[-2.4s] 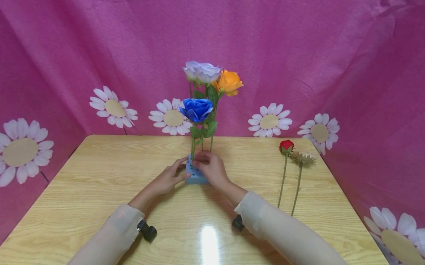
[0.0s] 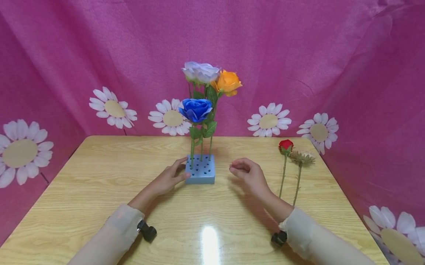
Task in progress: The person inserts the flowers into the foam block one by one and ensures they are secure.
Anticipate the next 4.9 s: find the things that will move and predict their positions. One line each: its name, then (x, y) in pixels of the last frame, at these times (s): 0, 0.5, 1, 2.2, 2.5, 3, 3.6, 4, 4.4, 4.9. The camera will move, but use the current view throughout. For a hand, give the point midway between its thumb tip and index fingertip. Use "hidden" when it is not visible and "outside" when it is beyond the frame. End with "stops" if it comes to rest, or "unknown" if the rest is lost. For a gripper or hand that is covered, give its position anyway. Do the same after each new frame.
right hand: (233, 165) (245, 167) (257, 170) (280, 177) (281, 179) (281, 179) (280, 181) (280, 181) stops

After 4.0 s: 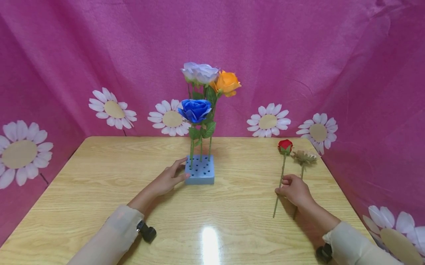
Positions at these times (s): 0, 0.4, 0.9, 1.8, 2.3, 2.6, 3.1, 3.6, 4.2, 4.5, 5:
red artificial rose: (283, 169) (283, 169) (282, 169) (277, 167) (272, 159) (267, 156) (259, 149) (247, 141) (230, 131) (223, 127) (218, 125)
right hand: (279, 181) (279, 182) (276, 182) (269, 180) (264, 177) (259, 175) (252, 173) (240, 170) (224, 161) (216, 158) (212, 154)

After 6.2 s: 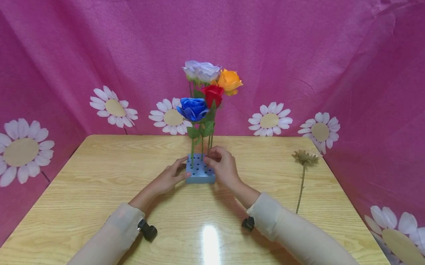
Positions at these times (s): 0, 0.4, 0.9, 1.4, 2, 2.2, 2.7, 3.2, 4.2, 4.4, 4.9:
right hand: (208, 156) (207, 159) (207, 159) (212, 157) (226, 160) (230, 161) (239, 163) (250, 166) (282, 172) (289, 175) (300, 183)

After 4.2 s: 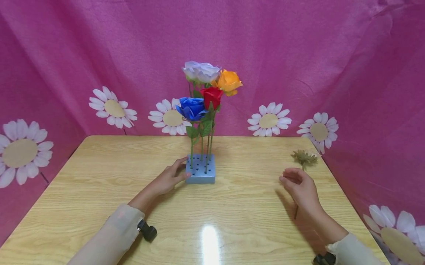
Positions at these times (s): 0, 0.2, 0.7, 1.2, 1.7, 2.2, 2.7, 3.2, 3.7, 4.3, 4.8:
cream artificial daisy: (303, 168) (303, 168) (303, 168) (303, 168) (302, 175) (303, 174) (301, 173) (298, 170) (289, 163) (274, 155) (261, 149)
right hand: (281, 172) (288, 175) (299, 182) (299, 186) (299, 187) (298, 186) (291, 184) (288, 181) (281, 178) (267, 174) (254, 170)

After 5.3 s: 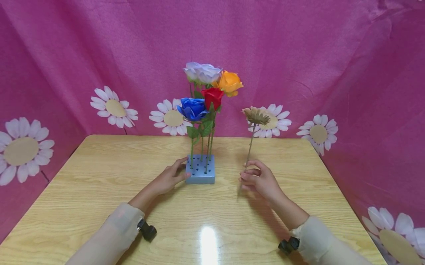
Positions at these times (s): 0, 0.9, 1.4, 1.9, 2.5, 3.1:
cream artificial daisy: (251, 142) (235, 134) (230, 131) (223, 130) (220, 134) (218, 139)
right hand: (244, 169) (229, 161) (223, 154) (217, 152) (215, 154) (212, 161)

